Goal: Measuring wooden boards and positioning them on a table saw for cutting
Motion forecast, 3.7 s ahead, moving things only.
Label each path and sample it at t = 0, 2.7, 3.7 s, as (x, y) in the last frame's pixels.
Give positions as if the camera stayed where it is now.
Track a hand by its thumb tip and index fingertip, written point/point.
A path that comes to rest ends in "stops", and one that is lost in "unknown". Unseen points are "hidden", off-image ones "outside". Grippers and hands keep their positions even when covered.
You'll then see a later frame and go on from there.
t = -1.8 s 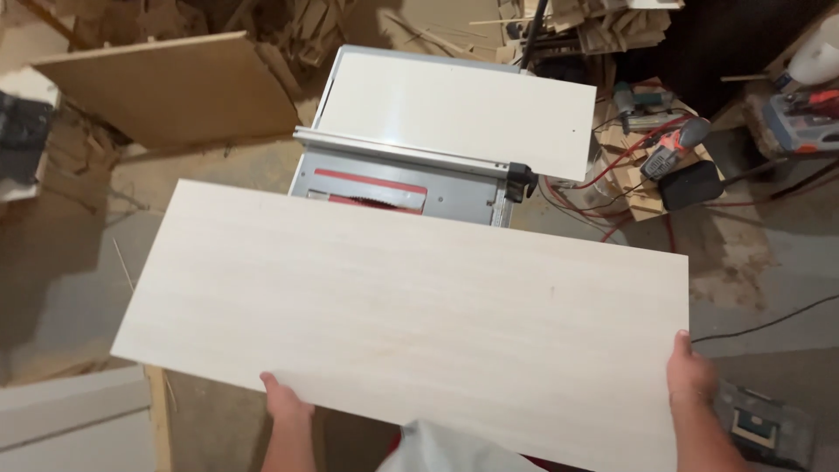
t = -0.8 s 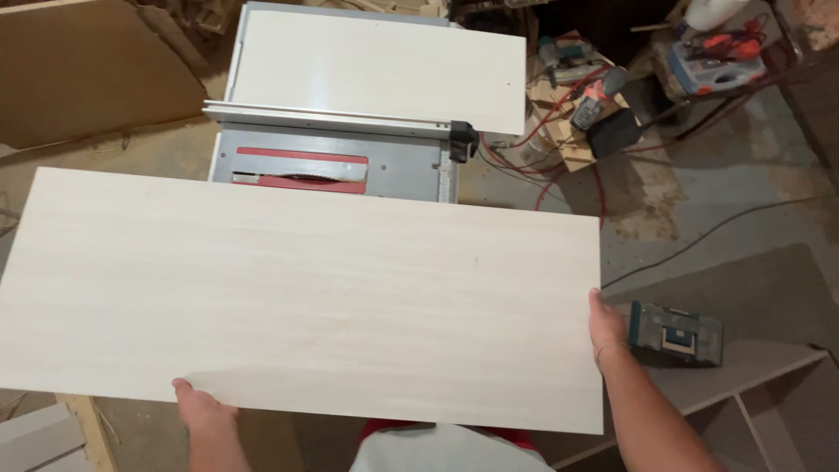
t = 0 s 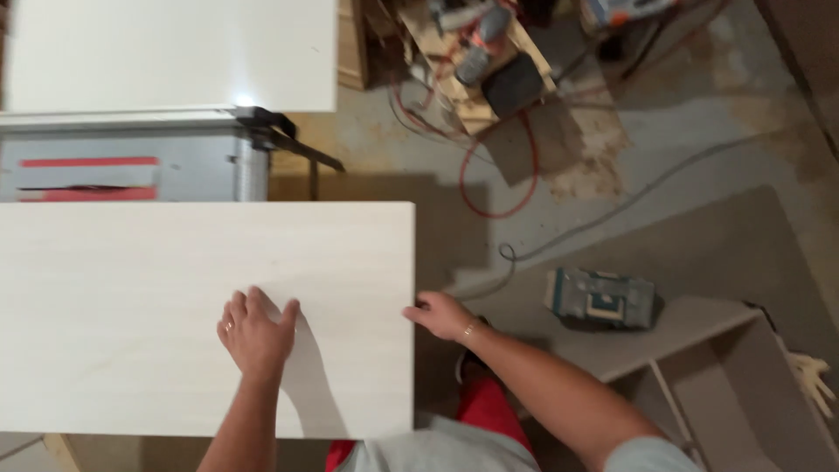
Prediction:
large pale wooden board: (138, 319) (275, 279) (272, 257)
left hand: (296, 303)/(252, 290) (272, 275)/(233, 260) (292, 257)/(242, 250)
right hand: (406, 309)/(416, 312) (313, 270)/(288, 255) (325, 313)/(300, 298)

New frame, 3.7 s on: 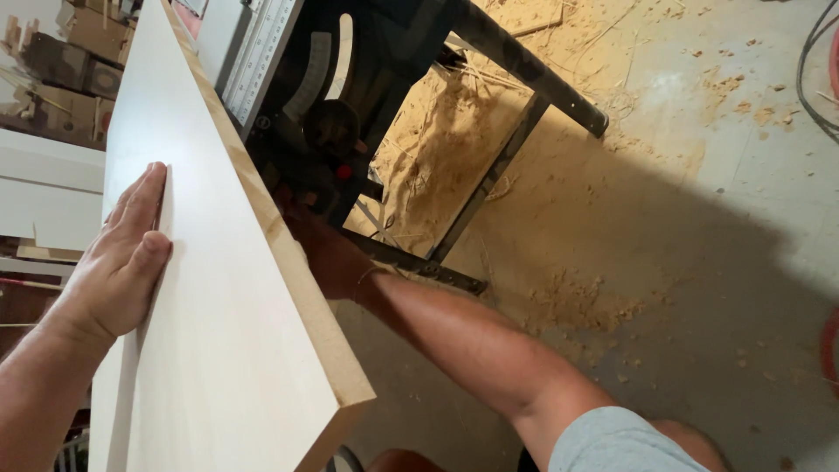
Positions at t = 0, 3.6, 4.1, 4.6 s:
large pale wooden board: (170, 210) (63, 203) (143, 179) (146, 154)
left hand: (161, 233)/(158, 169) (84, 243)/(154, 172) (104, 179)/(101, 182) (69, 237)/(103, 225)

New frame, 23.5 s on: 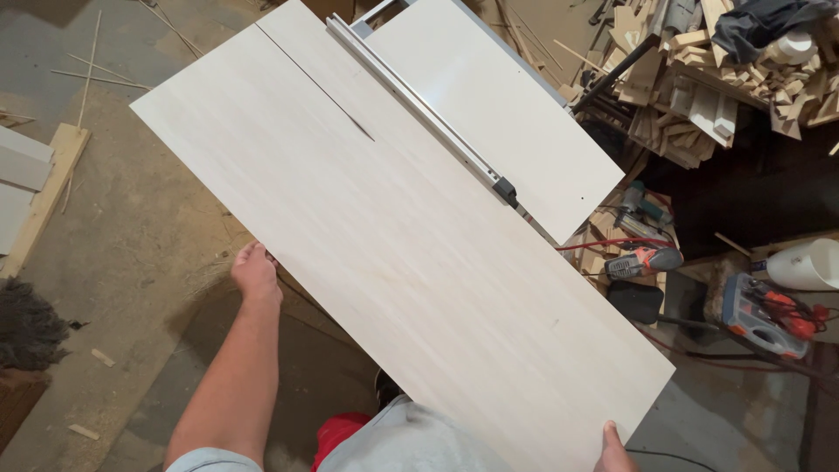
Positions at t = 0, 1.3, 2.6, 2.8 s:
large pale wooden board: (387, 245) (365, 229) (347, 210) (344, 206)
left hand: (260, 249)/(261, 243) (266, 256)/(266, 252) (279, 263)/(268, 261) (276, 260)/(268, 258)
right hand: (606, 424)/(618, 459) (586, 403)/(588, 434) (568, 380)/(562, 395) (564, 377)/(559, 396)

